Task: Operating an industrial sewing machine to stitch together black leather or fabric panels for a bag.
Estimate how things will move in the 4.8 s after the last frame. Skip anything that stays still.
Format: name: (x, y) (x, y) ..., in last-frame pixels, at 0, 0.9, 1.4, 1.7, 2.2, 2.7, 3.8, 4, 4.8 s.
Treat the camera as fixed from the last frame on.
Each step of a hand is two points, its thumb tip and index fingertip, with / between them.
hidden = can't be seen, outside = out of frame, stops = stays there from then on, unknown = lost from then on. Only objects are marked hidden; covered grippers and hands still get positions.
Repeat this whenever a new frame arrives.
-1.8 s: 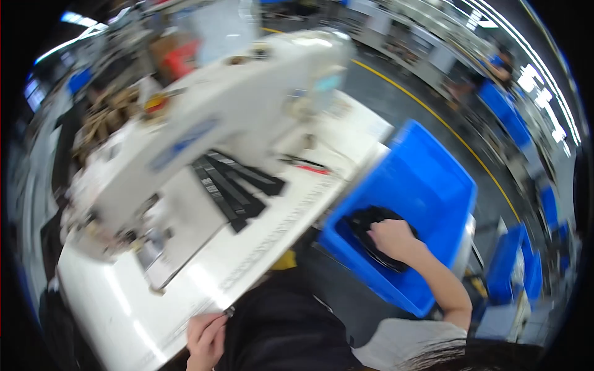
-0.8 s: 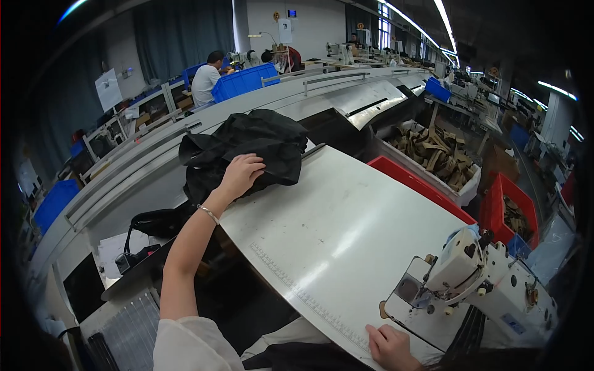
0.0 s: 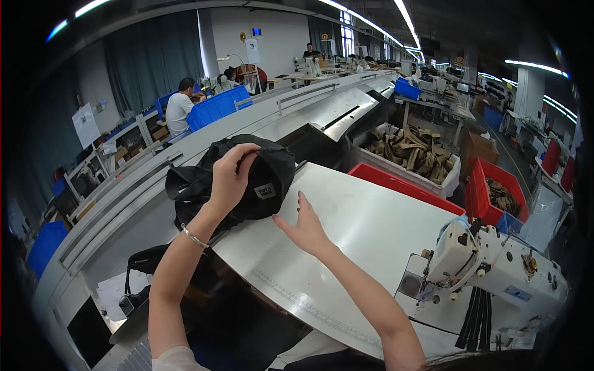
black fabric bag lining with labels: (262, 181) (337, 294) (361, 297) (363, 293) (371, 300) (378, 276) (362, 287) (365, 282) (361, 288)
left hand: (253, 155)/(256, 148) (347, 272)/(346, 258) (361, 290)/(376, 278) (360, 299)/(368, 292) (333, 335)/(341, 331) (322, 267)/(332, 258) (333, 284)/(345, 274) stops
right hand: (280, 214)/(300, 192) (373, 281)/(362, 276) (374, 303)/(381, 288) (379, 298)/(382, 295) (385, 335)/(395, 326) (393, 309)/(400, 289) (395, 312)/(401, 295) unknown

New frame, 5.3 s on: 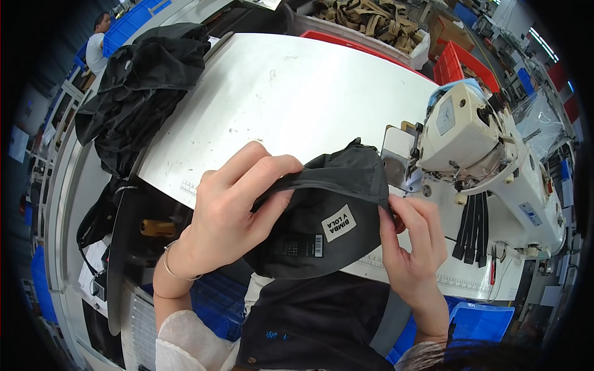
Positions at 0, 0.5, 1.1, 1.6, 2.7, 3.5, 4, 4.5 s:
black fabric bag lining with labels: (317, 211) (322, 202) (326, 193) (327, 194) (313, 193) (315, 209) (321, 202) (330, 210)
left hand: (275, 186)/(291, 169) (294, 199)/(327, 169) (359, 130)/(365, 128) (356, 131)/(356, 130) (347, 138)/(353, 137) (365, 164)/(371, 158) (291, 218)/(287, 209) (289, 231)/(289, 227)
right hand: (382, 216)/(392, 195) (347, 254)/(332, 230) (365, 227)/(339, 214) (366, 234)/(339, 219) (342, 201)/(339, 206) (349, 194)/(347, 202) (373, 188)/(372, 198) (389, 195)/(386, 202)

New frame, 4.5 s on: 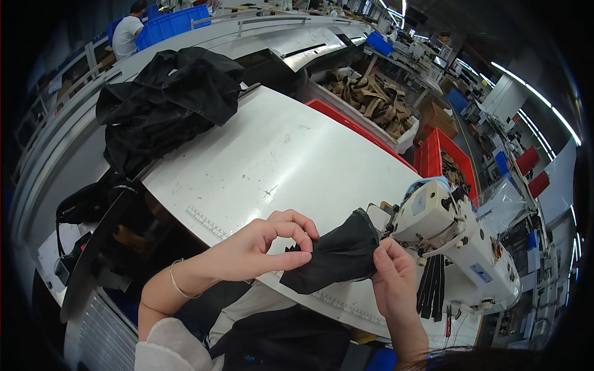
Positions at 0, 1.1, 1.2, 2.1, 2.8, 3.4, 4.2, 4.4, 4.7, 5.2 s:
black fabric bag lining with labels: (334, 254) (336, 267) (335, 266) (336, 266) (336, 262) (336, 263) (340, 258) (339, 259) (340, 259) (340, 266)
left hand: (306, 263)/(303, 262) (301, 288)/(303, 279) (299, 285)/(301, 278) (298, 286)/(303, 280) (301, 287)/(319, 284) (301, 285)/(308, 285) (310, 288)/(326, 282) (311, 289)/(325, 288) (305, 288)/(321, 285) (307, 290)/(314, 282)
right hand: (374, 249)/(371, 254) (354, 282)/(353, 273) (354, 282)/(351, 274) (354, 292)/(349, 278) (354, 285)/(358, 278) (356, 283)/(358, 276) (350, 284)/(355, 278) (351, 285)/(355, 279) (351, 283)/(354, 277) (355, 285)/(359, 279)

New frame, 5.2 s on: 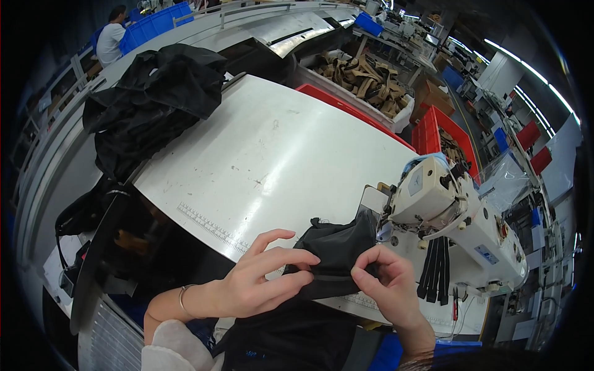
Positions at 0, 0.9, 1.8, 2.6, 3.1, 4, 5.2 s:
black fabric bag lining with labels: (334, 255) (331, 257) (312, 263) (290, 230) (310, 248) (329, 252) (348, 221)
left hand: (301, 282)/(307, 274) (302, 280)/(301, 271) (308, 268)/(308, 248) (318, 196)/(322, 191) (355, 216)/(353, 207) (356, 206)/(365, 202) (422, 281)/(432, 261)
right hand: (351, 274)/(355, 268) (353, 278)/(355, 271) (321, 291)/(315, 269) (310, 254)/(303, 233) (323, 290)/(316, 270) (351, 276)/(348, 260) (449, 248)/(453, 234)

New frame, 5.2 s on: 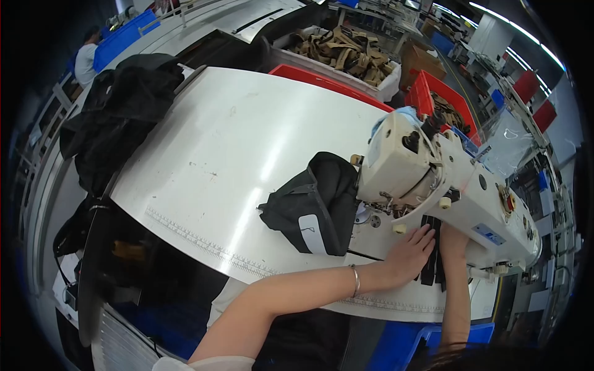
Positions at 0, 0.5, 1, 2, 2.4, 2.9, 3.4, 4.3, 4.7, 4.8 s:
black fabric bag lining with labels: (314, 204) (314, 204) (314, 204) (314, 204) (314, 204) (309, 185) (281, 185) (273, 188) (269, 190) (268, 190)
black zipper strip: hidden (445, 307) (322, 309) (281, 327) (319, 326) (344, 281) (323, 290) (329, 270) stops
left hand: (416, 263)/(426, 240) (408, 306)/(429, 280) (306, 311)/(313, 295) (149, 256)/(146, 243) (313, 326)/(317, 325) (315, 242)/(324, 217) (325, 238)/(334, 229) (314, 237)/(336, 230) (309, 239)/(333, 231) (308, 239)/(334, 231)
right hand: (446, 222)/(450, 206) (466, 322)/(466, 293) (316, 319)/(323, 296) (434, 329)/(424, 328) (306, 339)/(308, 318) (356, 280)/(356, 255) (356, 254)/(358, 249) (344, 261)/(343, 253) stops

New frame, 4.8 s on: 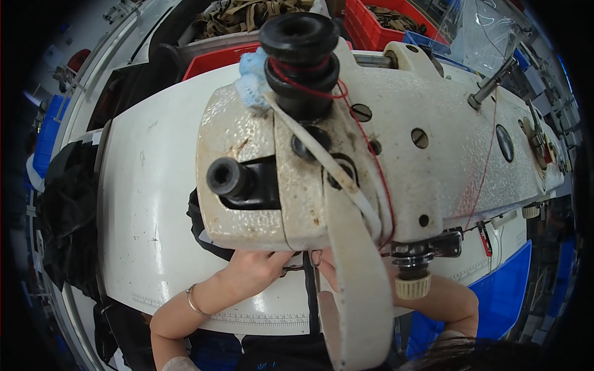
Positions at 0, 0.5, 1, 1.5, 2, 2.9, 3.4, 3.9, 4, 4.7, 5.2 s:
black fabric bag lining with labels: (204, 234) (206, 232) (208, 230) (204, 234) (207, 233) (208, 209) (209, 205) (213, 222) (218, 222) (223, 259) (215, 256)
left hand: (277, 259)/(299, 241) (277, 262)/(300, 241) (279, 262)/(301, 241) (281, 257)/(301, 241) (291, 265)/(303, 247) (286, 246)/(298, 232) (283, 248)/(292, 233) (285, 259)/(287, 252) (278, 256)/(283, 243) (292, 279)/(300, 262) (295, 273)/(307, 256)
right hand: (328, 270)/(322, 265) (331, 267)/(325, 262) (335, 263)/(332, 264) (331, 262)/(328, 263) (335, 267)/(329, 260) (324, 269)/(309, 251) (350, 243)/(343, 241) (329, 264)/(321, 253) (327, 265)/(320, 255) (333, 282)/(323, 268) (327, 275)/(324, 266)

